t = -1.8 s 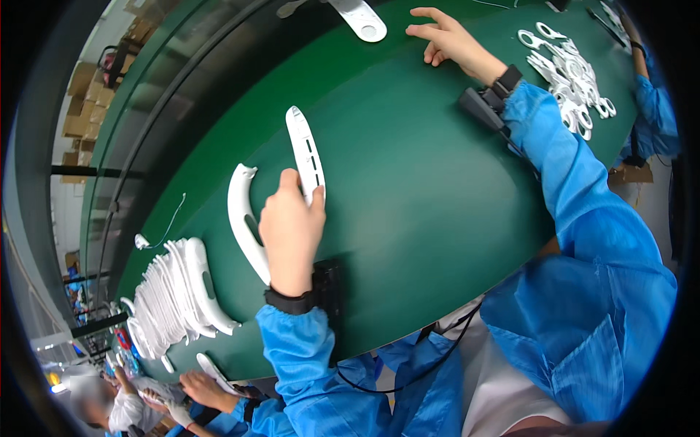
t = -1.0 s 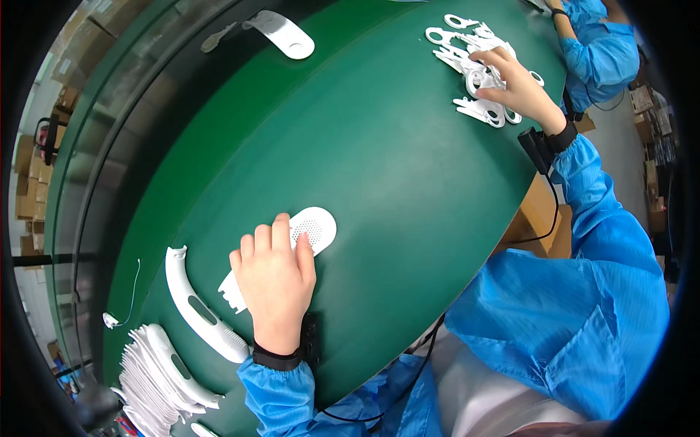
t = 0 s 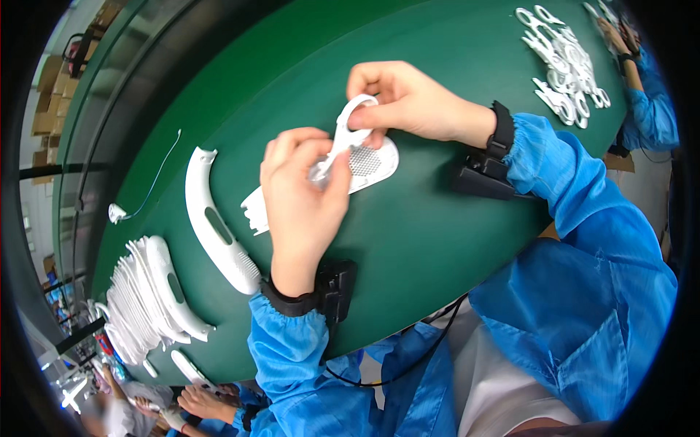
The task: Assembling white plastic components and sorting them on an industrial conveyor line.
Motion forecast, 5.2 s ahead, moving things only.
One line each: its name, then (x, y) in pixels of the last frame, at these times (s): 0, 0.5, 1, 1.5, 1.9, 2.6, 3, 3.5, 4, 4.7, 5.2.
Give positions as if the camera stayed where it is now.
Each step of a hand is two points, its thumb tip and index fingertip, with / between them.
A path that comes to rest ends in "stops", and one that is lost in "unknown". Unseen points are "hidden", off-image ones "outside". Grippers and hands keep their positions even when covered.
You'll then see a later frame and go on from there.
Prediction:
white curved shell with grille: (323, 184) (325, 175) (331, 176) (328, 185) (320, 21) outside outside outside outside hidden hidden
white curved shell with grille: (211, 224) (211, 224) (211, 224) (211, 224) (211, 224) (307, 192) (275, 179) (281, 180) (326, 139) (327, 124) (336, 124)
white plastic ring bracket: (347, 133) (365, 166) (355, 170) (350, 168) hidden hidden hidden hidden hidden hidden hidden
white plastic ring bracket: hidden hidden hidden hidden hidden hidden hidden (563, 60) (444, 90) (353, 133) (353, 137)
left hand: (347, 154)/(334, 154) (353, 186)/(342, 183) (348, 192)/(336, 162) (348, 181)/(328, 160) (205, 228)/(187, 236) (265, 207)/(278, 176) (252, 213)/(254, 190) (300, 156)/(261, 173) (301, 175)/(308, 113) (344, 153)/(329, 153) (344, 153)/(323, 142)
right hand: (351, 124)/(355, 114) (380, 163)/(370, 151) (372, 179)/(345, 152) (354, 164)/(351, 151) (349, 28)/(353, 24) (559, 64)/(555, 48) (556, 66)/(551, 54) (569, 55)/(561, 37) (457, 75)/(452, 69) (364, 128)/(354, 116) (372, 145)/(342, 111)

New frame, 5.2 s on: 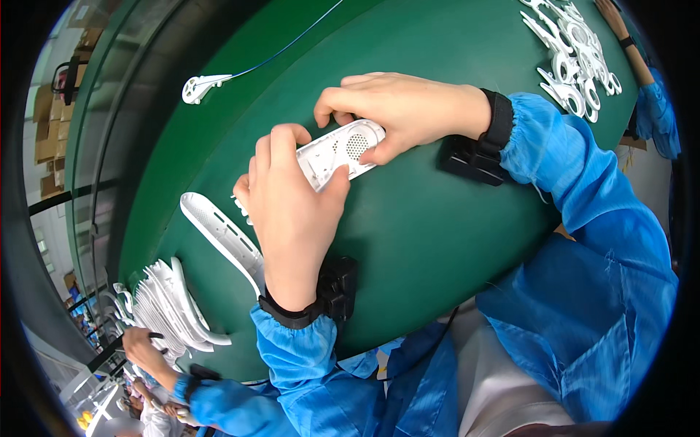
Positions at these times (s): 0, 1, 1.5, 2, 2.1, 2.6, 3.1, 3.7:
white curved shell with grille: (315, 164) (237, 59) (257, 10) stops
white curved shell with grille: (226, 238) (231, 236) (235, 212) (285, 179) (284, 178) (283, 177) (281, 182) (287, 175)
white plastic ring bracket: hidden hidden hidden (540, 52) (538, 50) (532, 33) (316, 145) (314, 160)
left hand: (336, 170)/(314, 163) (228, 228)/(215, 227) (220, 221)/(212, 206) (300, 171)/(275, 156) (300, 171)/(273, 156) (308, 171)/(283, 152) (284, 177)/(272, 161) (300, 184)/(290, 181)
right hand: (366, 158)/(330, 127) (303, 45)/(303, 27) (506, 49)/(502, 39) (538, 64)/(533, 40) (539, 65)/(532, 32) (549, 49)/(535, 11) (331, 152)/(311, 130) (330, 158)/(312, 139)

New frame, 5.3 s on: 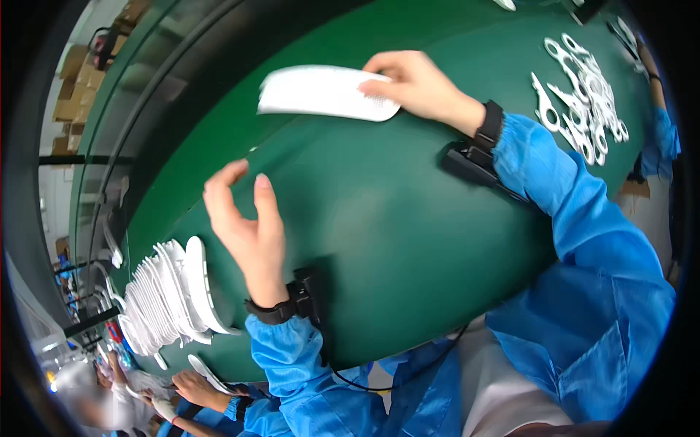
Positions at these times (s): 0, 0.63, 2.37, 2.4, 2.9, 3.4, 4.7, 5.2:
white curved shell with grille: (326, 91) outside outside outside outside outside hidden hidden
white curved shell with grille: (201, 287) (201, 287) (201, 287) (201, 287) (201, 287) (201, 287) (211, 232) (334, 250)
white plastic ring bracket: (545, 106) hidden (544, 102) (541, 101) (415, 101) (374, 133) (399, 106) (397, 87)
left hand: (274, 177)/(258, 157) (287, 176)/(281, 169) (281, 179)/(281, 172) (280, 180)/(281, 174) (314, 164)/(314, 158) (219, 146)/(217, 139) (261, 214)/(266, 184) (348, 256)/(324, 207)
right hand: (356, 105)/(355, 91) (383, 76)/(378, 78) (540, 123)/(549, 99) (539, 122)/(547, 98) (446, 67)/(430, 72) (390, 117)/(393, 121) (385, 91)/(385, 105) (384, 85)/(389, 92)

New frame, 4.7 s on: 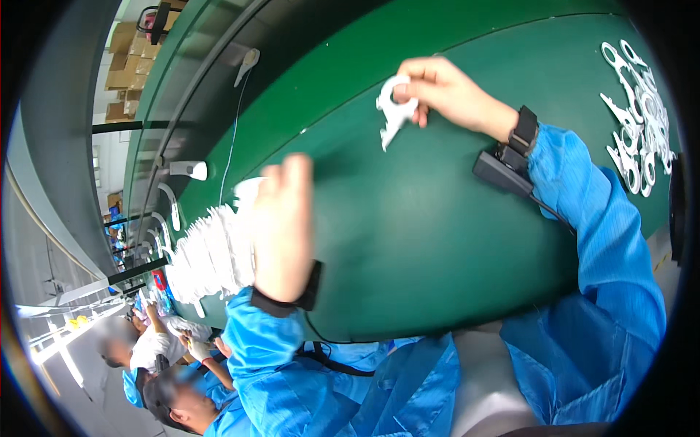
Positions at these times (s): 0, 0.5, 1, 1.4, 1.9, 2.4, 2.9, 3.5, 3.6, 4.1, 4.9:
white curved shell with grille: (252, 202) (349, 224) (358, 215) (360, 220) (360, 221) (365, 223) (358, 222) (418, 16) stops
white curved shell with grille: hidden (225, 329) (225, 329) (225, 329) (225, 329) (225, 329) (225, 329) (325, 202) (359, 201) (344, 213) (318, 235)
white plastic ring bracket: (395, 109) (397, 84) (389, 154) (387, 209) (391, 217) (386, 212) hidden hidden hidden hidden hidden
white plastic ring bracket: hidden hidden hidden hidden hidden hidden hidden hidden hidden (616, 112) (349, 217)
left hand: (291, 190)/(294, 168) (361, 230)/(341, 187) (362, 208)/(348, 175) (376, 223)/(365, 220) (379, 232)/(368, 234) (381, 222)/(366, 201) (359, 215)/(342, 196) (332, 207)/(311, 165) (351, 214)/(332, 171) (363, 198)/(337, 170) (333, 233)/(327, 219)
right hand: (394, 91)/(398, 102) (397, 83)/(405, 88) (394, 151)/(396, 146) (396, 207)/(399, 200) (403, 219)/(400, 203) (401, 217)/(379, 194) (381, 195)/(386, 184) (452, 49)/(452, 19) (478, 51)/(473, 30) (617, 121)/(623, 109) (383, 225)/(335, 218)

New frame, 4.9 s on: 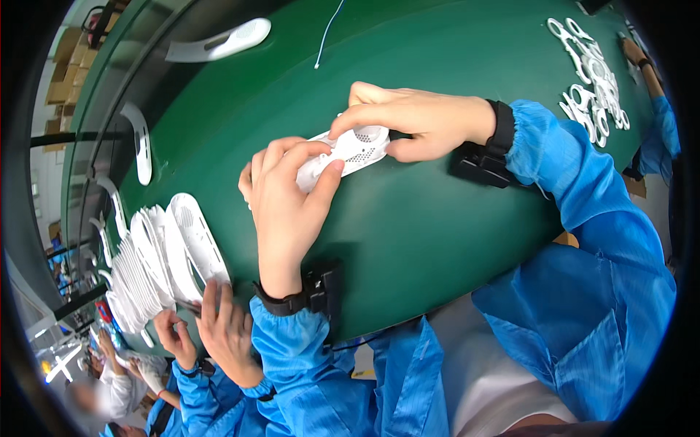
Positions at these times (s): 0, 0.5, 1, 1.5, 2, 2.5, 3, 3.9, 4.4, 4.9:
white curved shell with grille: (323, 161) (317, 172) (325, 162) (329, 158) (322, 154) (308, 174) (295, 170) outside stops
white curved shell with slot: (140, 142) (140, 142) (140, 142) (140, 142) (140, 142) (140, 142) (140, 142) outside outside outside
white plastic ring bracket: (350, 145) (332, 166) (344, 161) (348, 157) (344, 152) hidden hidden hidden hidden hidden
left hand: (331, 170)/(320, 156) (321, 189)/(311, 187) (330, 187)/(323, 186) (335, 185)/(324, 186) (332, 171)/(303, 143) (325, 176)/(308, 156) (198, 134)/(195, 118) (258, 88)/(260, 91) (252, 88)/(255, 93) (275, 99)/(275, 96)
right hand: (391, 150)/(336, 145) (359, 160)/(319, 158) (364, 159)/(329, 145) (364, 161)/(338, 139) (362, 163)/(325, 124) (336, 159)/(338, 141) (339, 157)/(344, 140) outside outside outside

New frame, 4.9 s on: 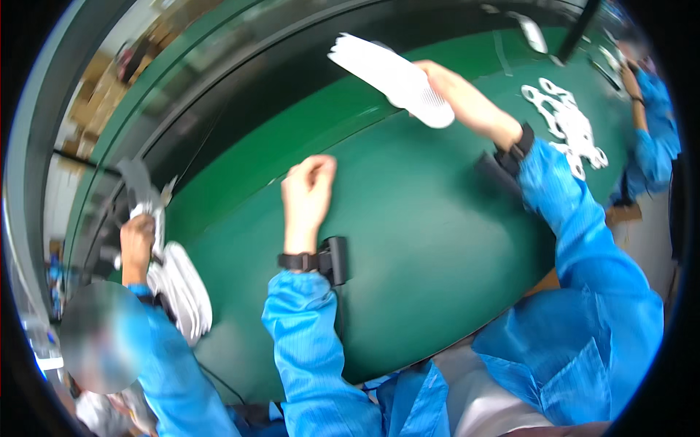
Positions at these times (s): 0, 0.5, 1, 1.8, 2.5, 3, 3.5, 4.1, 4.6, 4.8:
white curved shell with slot: (392, 76) (319, 207) (195, 266) (194, 297) (194, 297) (194, 297) hidden hidden hidden hidden
left hand: (333, 161)/(332, 159) (346, 216)/(303, 198) (217, 269)/(177, 262) (238, 277)/(206, 255) (285, 216)/(282, 231) (279, 218)/(275, 231) (270, 217)/(264, 228) (270, 215)/(265, 228) (284, 223)/(278, 236) (284, 220)/(279, 234)
right hand: (428, 79)/(408, 80) (365, 274)/(334, 230) (362, 275)/(339, 259) (351, 300)/(339, 292) (369, 187)/(372, 192) (356, 195)/(360, 199) (341, 191)/(345, 196) (344, 190)/(348, 194) (370, 197)/(372, 201) (370, 196)/(372, 200)

